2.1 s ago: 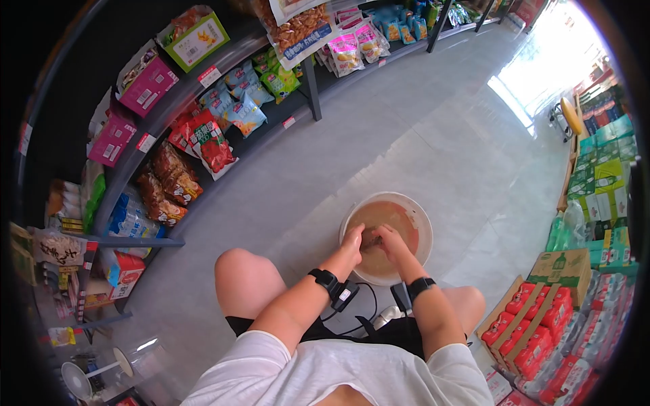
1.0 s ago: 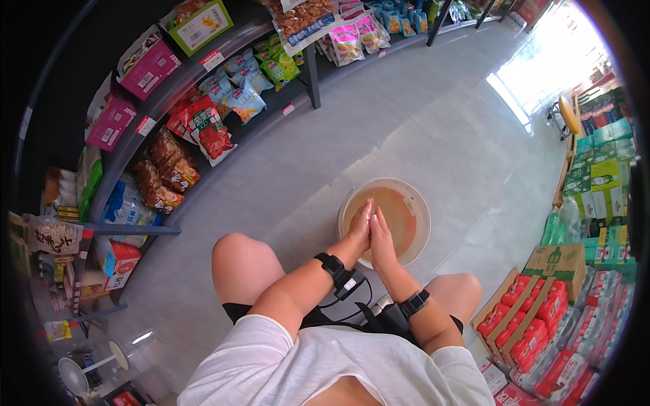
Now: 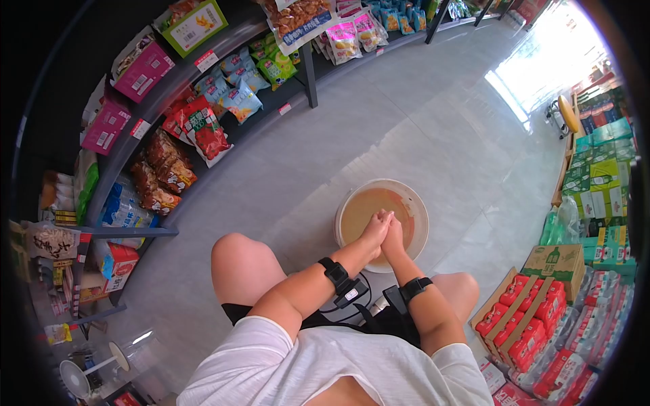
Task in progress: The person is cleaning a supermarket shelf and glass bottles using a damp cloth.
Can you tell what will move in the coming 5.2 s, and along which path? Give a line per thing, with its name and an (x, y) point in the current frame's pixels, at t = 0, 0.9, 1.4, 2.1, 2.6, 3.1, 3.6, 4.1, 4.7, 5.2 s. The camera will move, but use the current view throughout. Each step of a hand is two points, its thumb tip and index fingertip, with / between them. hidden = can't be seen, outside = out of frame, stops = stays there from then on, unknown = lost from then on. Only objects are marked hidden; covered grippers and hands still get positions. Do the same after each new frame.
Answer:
gray-brown cloth: (384, 218) (387, 220) (382, 224) (397, 213) (454, 231) (595, 214) hidden hidden hidden hidden
left hand: (388, 208)/(388, 212) (392, 198)/(398, 197) (382, 208)/(386, 214) (390, 211)/(389, 202) (456, 215)/(441, 207) (547, 116)/(477, 152) unknown
right hand: (379, 213)/(377, 217) (388, 203)/(383, 205) (387, 211)/(383, 204) (418, 191)/(410, 194) (483, 219)/(465, 222) unknown

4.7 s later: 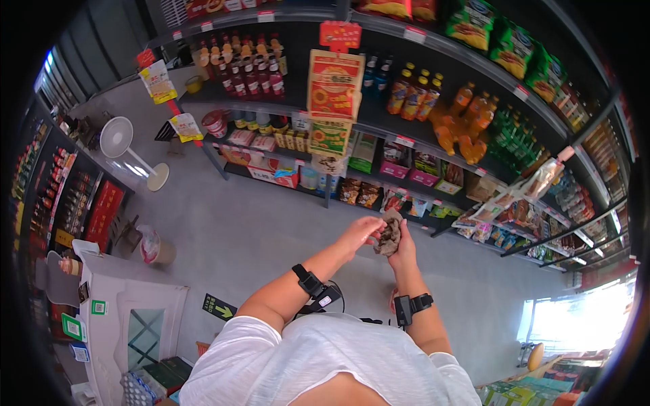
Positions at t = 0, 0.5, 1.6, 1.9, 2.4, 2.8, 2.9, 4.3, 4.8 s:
gray-brown cloth: (388, 233) (291, 194) (285, 109) (296, 84) (298, 89) (301, 90) (300, 87) (348, 98) (350, 88)
left hand: (381, 220)/(385, 226) (288, 183)/(298, 195) (272, 100)/(276, 101) (269, 88)/(273, 89) (278, 87)/(285, 81) (282, 104)/(290, 100) stops
right hand: (402, 220)/(389, 219) (298, 180)/(293, 187) (295, 102)/(294, 103) (295, 82)/(301, 82) (289, 99)/(293, 88) (296, 100)/(296, 93) (299, 98)/(296, 92) (334, 99)/(346, 98) (337, 85)/(348, 86)

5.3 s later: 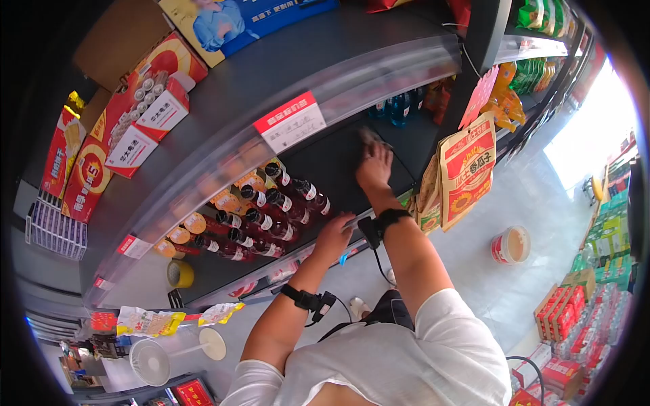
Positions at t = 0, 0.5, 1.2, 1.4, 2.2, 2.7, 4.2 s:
gray-brown cloth: (370, 141) (353, 176) (343, 204) (357, 195) (367, 265) (365, 257) (366, 266)
red drink glass bottle with black cap: (314, 198) (314, 198) (314, 198) (314, 198) (314, 198) (314, 198) (340, 234)
left hand: (352, 230)/(353, 216) (346, 226)/(349, 217) (341, 249)/(344, 244) (339, 249)/(341, 243) (363, 262)/(361, 257) (363, 260)/(358, 249) (356, 272)/(333, 236)
right hand: (364, 162)/(368, 144) (356, 201)/(347, 185) (343, 213)/(341, 215) (365, 198)/(363, 198) (378, 246)/(365, 242) (361, 233)/(356, 234) (344, 234)/(331, 220)

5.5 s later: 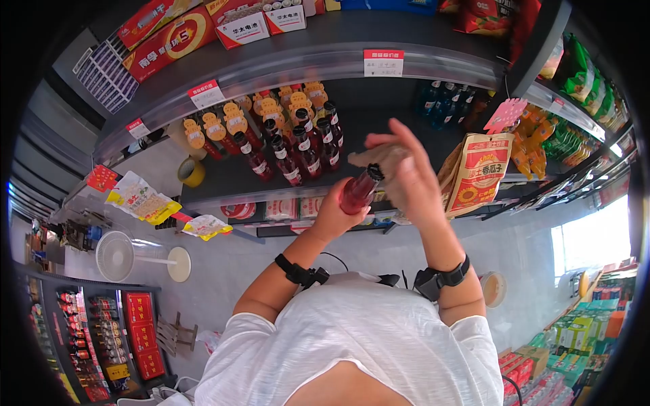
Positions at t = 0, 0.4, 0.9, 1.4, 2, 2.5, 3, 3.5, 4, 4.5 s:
gray-brown cloth: (386, 167) (382, 178) (394, 169) (392, 189) (410, 176) (367, 191) (335, 210) (353, 257) (355, 239) (362, 241)
red drink glass bottle with black cap: (360, 191) (364, 198) (362, 183) (367, 174) (384, 210) (348, 210) (326, 174) (307, 196) (335, 192) (343, 193)
left hand: (367, 211)/(354, 179) (362, 212)/(355, 184) (374, 205)/(358, 176) (396, 200)/(372, 176) (393, 245)/(409, 216) (359, 240)/(368, 215) (312, 203)/(345, 190) (315, 209)/(328, 198) (347, 225)/(340, 187) (357, 225)/(347, 183)
right hand: (402, 160)/(391, 123) (372, 154)/(362, 141) (419, 154)/(398, 123) (376, 200)/(401, 157) (427, 145)/(389, 126) (352, 190)/(351, 169) (339, 245)/(324, 213) (360, 241)/(356, 214) (353, 201)/(335, 207) (363, 204)/(347, 207)

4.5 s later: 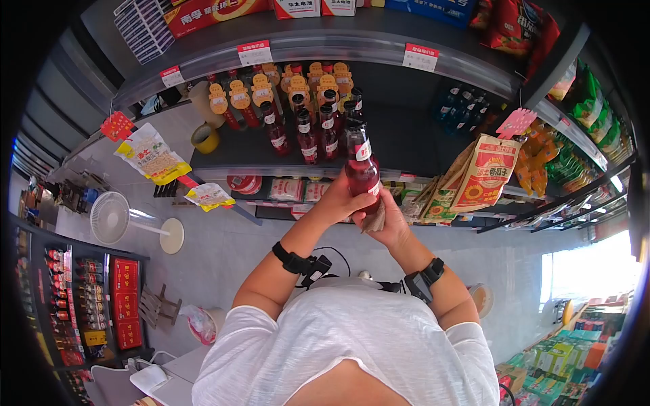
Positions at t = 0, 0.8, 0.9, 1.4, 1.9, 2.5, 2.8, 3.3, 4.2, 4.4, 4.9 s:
gray-brown cloth: (374, 219) (401, 166) (393, 158) (373, 158) (386, 191) (384, 204) (371, 173) (379, 197) (372, 198) (385, 208) (361, 217)
red drink glass bottle with black cap: (362, 171) (362, 175) (368, 176) (359, 175) (342, 154) (348, 181) (349, 180) (349, 191) (339, 175) (346, 182) (362, 195)
left hand: (374, 199)/(368, 161) (379, 187)/(366, 161) (384, 189)/(371, 161) (369, 188)/(373, 162) (359, 165)/(353, 141) (332, 140)/(333, 154) (363, 160)/(358, 168) (339, 157)/(336, 165) (313, 133)/(311, 143) (316, 132)/(311, 141) (329, 144)/(323, 152)
right hand: (380, 183)/(364, 184) (420, 144)/(401, 136) (397, 141)/(390, 124) (357, 154)/(358, 137) (398, 161)/(373, 157) (374, 182)/(368, 181) (358, 174)/(357, 153) (366, 182)/(358, 185) (360, 204)/(370, 174) (384, 186)/(372, 183) (383, 175)/(354, 185)

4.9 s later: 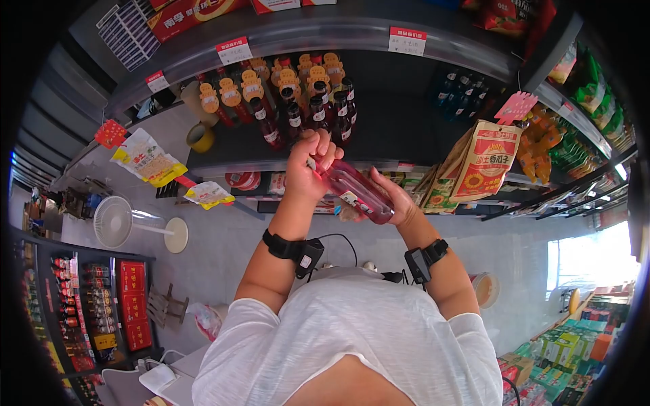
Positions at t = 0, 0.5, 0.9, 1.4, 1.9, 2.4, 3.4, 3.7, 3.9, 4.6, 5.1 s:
gray-brown cloth: (355, 211) (378, 195) (381, 192) (363, 182) hidden hidden hidden hidden hidden (373, 129) (370, 120)
red drink glass bottle with black cap: (351, 189) (343, 172) (336, 167) (357, 166) (373, 157) (386, 119) (381, 111) (377, 104) (374, 98) (361, 81) (358, 75)
left hand: (315, 138)/(309, 147) (338, 148)/(333, 158) (336, 134)/(333, 145) (372, 141)/(360, 153) (392, 152)/(377, 116) (371, 121)/(368, 116) (376, 130)/(370, 122) (375, 126)/(366, 117) (375, 118)/(367, 110) (368, 113)/(367, 109) (364, 113)/(364, 110)
right hand: (376, 166)/(347, 178) (380, 169)/(361, 173) (372, 191)/(373, 183) (349, 186)/(365, 163) (360, 173)/(377, 161) (373, 129)/(386, 118) (377, 133)/(388, 119) (373, 124)/(383, 116) (370, 118)/(380, 111) (360, 101)/(370, 94) (355, 94)/(367, 87)

